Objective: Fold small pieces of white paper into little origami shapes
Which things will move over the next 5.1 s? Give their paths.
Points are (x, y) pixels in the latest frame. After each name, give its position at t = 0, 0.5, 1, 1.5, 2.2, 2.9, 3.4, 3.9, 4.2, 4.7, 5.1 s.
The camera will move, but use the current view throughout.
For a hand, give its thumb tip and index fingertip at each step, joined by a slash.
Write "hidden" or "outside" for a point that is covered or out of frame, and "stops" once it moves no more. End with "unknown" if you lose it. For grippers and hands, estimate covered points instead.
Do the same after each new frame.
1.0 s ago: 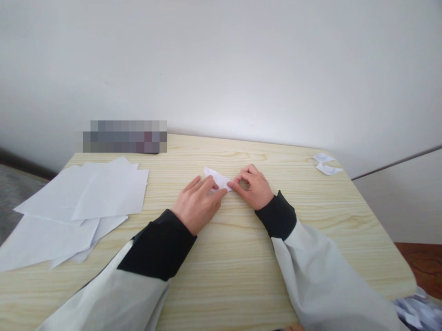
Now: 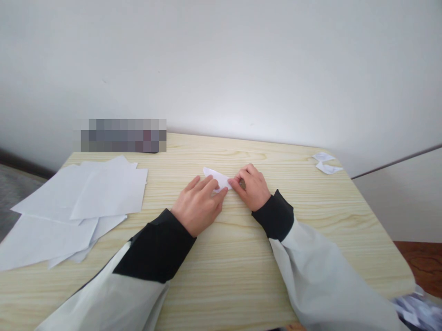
left hand: (220, 197)/(227, 191) (221, 197)/(226, 192) (221, 197)/(224, 195) (221, 197)/(226, 193) (221, 196)/(224, 194) (221, 199)/(226, 193) (212, 185)/(215, 173) (212, 187)/(214, 175) (212, 187)/(214, 177) (208, 181)/(214, 177) (209, 181)/(212, 181)
right hand: (230, 180)/(235, 186) (229, 181)/(234, 182) (239, 183)/(236, 176) (236, 184)/(235, 176) (236, 186)/(233, 175) (230, 186)/(230, 174) (229, 187)/(227, 177) (228, 183)/(224, 177) (227, 183)/(223, 180) (228, 182)/(223, 176) (227, 182)/(222, 180)

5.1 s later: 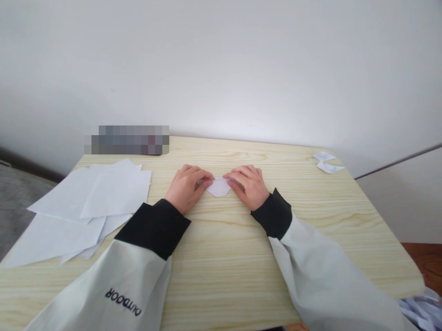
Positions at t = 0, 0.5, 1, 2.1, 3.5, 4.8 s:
left hand: (210, 181)/(213, 181) (211, 180)/(213, 181) (205, 184)/(211, 184) (210, 184)/(207, 177) (209, 177)/(212, 177) (221, 190)/(218, 180)
right hand: (228, 181)/(223, 179) (224, 179)/(223, 179) (233, 183)/(227, 184) (240, 189)/(233, 186) (227, 190)/(226, 184) (233, 191)/(230, 189)

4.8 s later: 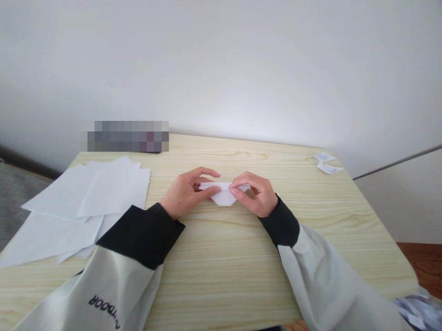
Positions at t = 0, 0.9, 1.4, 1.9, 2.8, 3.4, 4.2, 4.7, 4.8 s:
small folded white paper: (224, 192) (225, 196) (221, 195) (221, 194) (221, 198) (222, 195) (222, 183) (220, 181) (220, 180)
left hand: (223, 189)/(220, 179) (224, 191)/(223, 192) (209, 192)/(212, 189) unknown
right hand: (235, 191)/(232, 189) (229, 192)/(227, 193) (231, 192)/(227, 192) (233, 188)/(225, 182) (234, 193)/(226, 189) (233, 191)/(225, 187) (235, 186)/(232, 189) stops

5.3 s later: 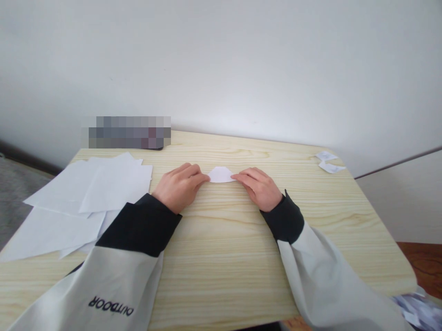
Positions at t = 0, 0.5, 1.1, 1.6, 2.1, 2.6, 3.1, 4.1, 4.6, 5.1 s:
left hand: (204, 179)/(209, 180) (209, 178)/(209, 180) (208, 178)/(210, 181) (207, 180)/(210, 181) (206, 177)/(209, 175) (206, 177)/(209, 176) (203, 177)/(208, 174) (198, 184)/(221, 182) (203, 183)/(214, 182) (211, 180)/(215, 177)
right hand: (242, 180)/(231, 180) (237, 180)/(229, 181) (232, 180)/(228, 182) (234, 180)/(228, 180) (234, 177)/(226, 174) (234, 177)/(226, 174) (237, 177)/(227, 173) (239, 180)/(225, 182) (242, 183)/(229, 187) (228, 188)/(224, 180)

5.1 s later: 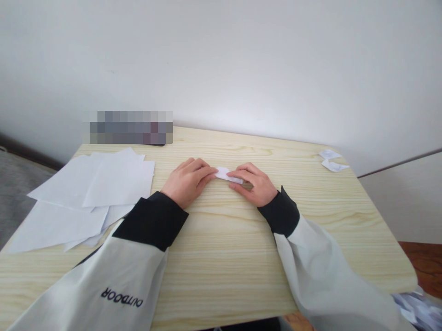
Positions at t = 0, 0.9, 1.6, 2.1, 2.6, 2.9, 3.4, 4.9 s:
small folded white paper: (223, 174) (223, 177) (225, 186) (228, 185) (223, 184) (224, 184) (228, 168) (225, 178)
left hand: (215, 176)/(218, 173) (218, 173)/(206, 177) (222, 183)/(212, 191) (218, 179)/(199, 195) (219, 178)/(215, 186) (219, 176)/(201, 191) (215, 165)/(215, 173) (221, 178)/(222, 178)
right hand: (231, 185)/(227, 177) (234, 176)/(233, 178) (228, 182)/(232, 185) (240, 177)/(239, 175) (234, 178)/(234, 178) (240, 174)/(238, 176) (246, 169)/(244, 171) (233, 179)/(227, 178)

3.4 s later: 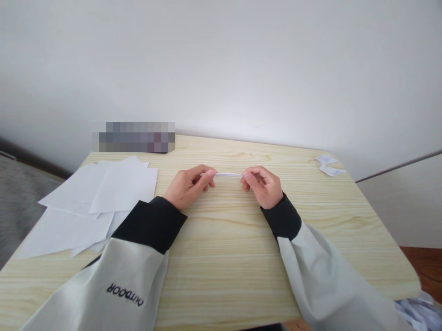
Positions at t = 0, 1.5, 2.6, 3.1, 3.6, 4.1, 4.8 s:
small folded white paper: (228, 175) (225, 184) stops
left hand: (215, 173)/(216, 179) (221, 184)/(222, 184) stops
right hand: (245, 175)/(243, 177) (232, 185)/(227, 184) (231, 188)/(230, 186) (232, 188)/(225, 186) (232, 187)/(224, 186) (227, 188)/(225, 187) (228, 187)/(228, 185)

